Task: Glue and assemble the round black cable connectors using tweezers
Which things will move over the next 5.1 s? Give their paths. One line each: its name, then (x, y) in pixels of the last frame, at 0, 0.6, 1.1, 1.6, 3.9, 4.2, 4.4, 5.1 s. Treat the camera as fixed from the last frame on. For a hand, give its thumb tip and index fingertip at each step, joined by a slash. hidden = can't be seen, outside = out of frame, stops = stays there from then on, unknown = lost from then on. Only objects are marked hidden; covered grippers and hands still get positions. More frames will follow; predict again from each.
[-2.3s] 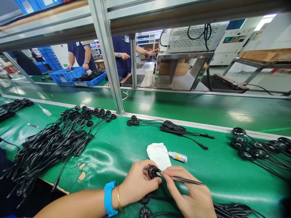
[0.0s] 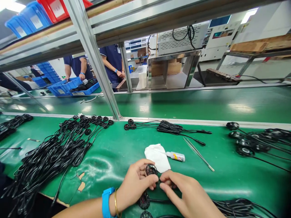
round black connector with cable: (151, 171) (153, 173) (151, 176) (142, 191) stops
round black connector with cable: (126, 127) (126, 127) (126, 127) (126, 127) (144, 168) (145, 164) (147, 163) (150, 168)
left hand: (159, 179)/(155, 166) (156, 181)/(156, 170) (155, 184)/(159, 171) (128, 139)/(127, 125) (147, 181)/(151, 165) (146, 176)/(149, 159) (147, 174)/(150, 158) (148, 167)/(156, 160)
right hand: (164, 184)/(162, 187) (166, 183)/(167, 190) (164, 186)/(166, 193) (163, 179)/(165, 189) unknown

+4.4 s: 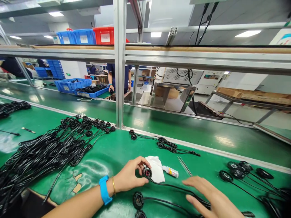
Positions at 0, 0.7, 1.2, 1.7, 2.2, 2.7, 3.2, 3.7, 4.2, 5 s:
round black connector with cable: (147, 173) (153, 175) (154, 177) (155, 180) (156, 178) (153, 178) (154, 180) (153, 179) (152, 178) (153, 182)
left hand: (146, 182)/(150, 168) (152, 173)/(157, 170) (153, 176)/(157, 171) (153, 176)/(157, 174) (155, 177)/(157, 172) (157, 184)/(156, 176) (157, 184)/(156, 177) (156, 185)/(154, 177) (156, 185)/(154, 175) (157, 192)/(158, 179)
right hand: (183, 194)/(178, 183) (165, 185)/(160, 184) (165, 185)/(161, 187) (166, 184)/(163, 186) (165, 185)/(163, 192) (163, 186)/(161, 194) (162, 185)/(159, 192) (160, 186)/(157, 193) (163, 186)/(158, 188) (161, 186)/(159, 192)

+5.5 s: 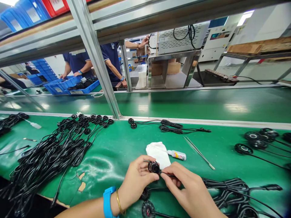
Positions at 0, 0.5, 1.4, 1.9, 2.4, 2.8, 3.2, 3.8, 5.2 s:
small glue bottle: (178, 155) (178, 155) (178, 155) (178, 155) (179, 155) (183, 149) (182, 152) (188, 152) (193, 157)
left hand: (162, 179)/(155, 163) (163, 180)/(156, 165) (162, 177)/(156, 164) (163, 179)/(159, 166) (163, 180)/(158, 167) (163, 178)/(157, 166) (160, 172)/(155, 162) (157, 170)/(152, 160) (156, 168)/(152, 159)
right hand: (165, 174)/(164, 177) (165, 174)/(165, 180) (163, 178)/(162, 178) (162, 176)/(164, 180) (175, 155)/(174, 154) (178, 150)/(178, 146) (177, 154)/(176, 148) (181, 155)/(180, 149) (186, 159)/(186, 153)

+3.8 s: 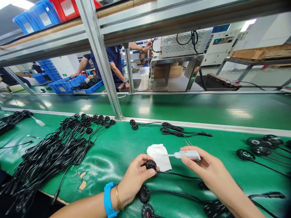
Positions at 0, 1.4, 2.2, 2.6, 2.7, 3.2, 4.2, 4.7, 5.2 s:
metal tweezers: (188, 144) (188, 144) (188, 144) (188, 144) (188, 144) (188, 144) (188, 144) (188, 144) (194, 147)
small glue bottle: (189, 155) (194, 160) (178, 157) stops
round black connector with cable: (151, 165) (151, 165) (152, 168) (154, 170) (154, 170) (154, 170) (154, 177) (154, 170) (152, 169)
left hand: (157, 171)/(153, 162) (157, 169)/(153, 161) (161, 173)/(155, 165) (161, 174)/(157, 165) (160, 173)/(158, 165) (162, 175)/(156, 166) (154, 184)/(158, 172) (160, 181)/(154, 163) (160, 177)/(157, 164)
right hand: (182, 157)/(181, 152) (187, 162)/(187, 156) (176, 159)/(173, 155) (165, 175)/(161, 176) (166, 175)/(162, 177) (166, 175)/(164, 179) (165, 180)/(167, 185) (165, 175)/(165, 179) (203, 155)/(206, 160)

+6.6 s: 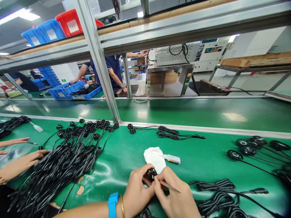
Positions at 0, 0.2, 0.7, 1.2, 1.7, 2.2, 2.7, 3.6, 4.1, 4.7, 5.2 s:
metal tweezers: (169, 187) (185, 181) (176, 180) (170, 161) (156, 175) (154, 175) (156, 175) (156, 175) (156, 176) (182, 163) (176, 169)
left hand: (159, 182)/(158, 176) (158, 178)/(156, 170) stops
right hand: (159, 178)/(159, 186) (167, 172)/(170, 181) (164, 178)/(164, 181) (175, 168)/(167, 159) (171, 186)/(159, 172) (165, 187)/(156, 175) (164, 189)/(157, 177) (168, 188)/(158, 175) (164, 186)/(158, 177) (179, 158)/(176, 157) (179, 162)/(181, 162)

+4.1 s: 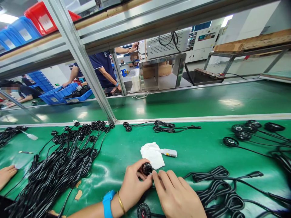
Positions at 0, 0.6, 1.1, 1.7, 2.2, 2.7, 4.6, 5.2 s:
metal tweezers: (151, 173) (175, 157) (168, 164) (160, 175) (161, 176) (156, 180) hidden (182, 145)
left hand: (153, 176)/(153, 164) (153, 177)/(153, 166) (153, 177)/(153, 166) (153, 178)/(154, 171) (154, 179)/(154, 174) (156, 179)/(153, 177) (151, 181)/(146, 179) (153, 181)/(152, 171)
right hand: (160, 182)/(154, 173) (173, 152)/(171, 151) (173, 157)/(176, 156) (161, 173)/(166, 180) (162, 175)/(166, 184) (157, 177)/(160, 187) (147, 173)/(141, 178) (185, 144)/(184, 146)

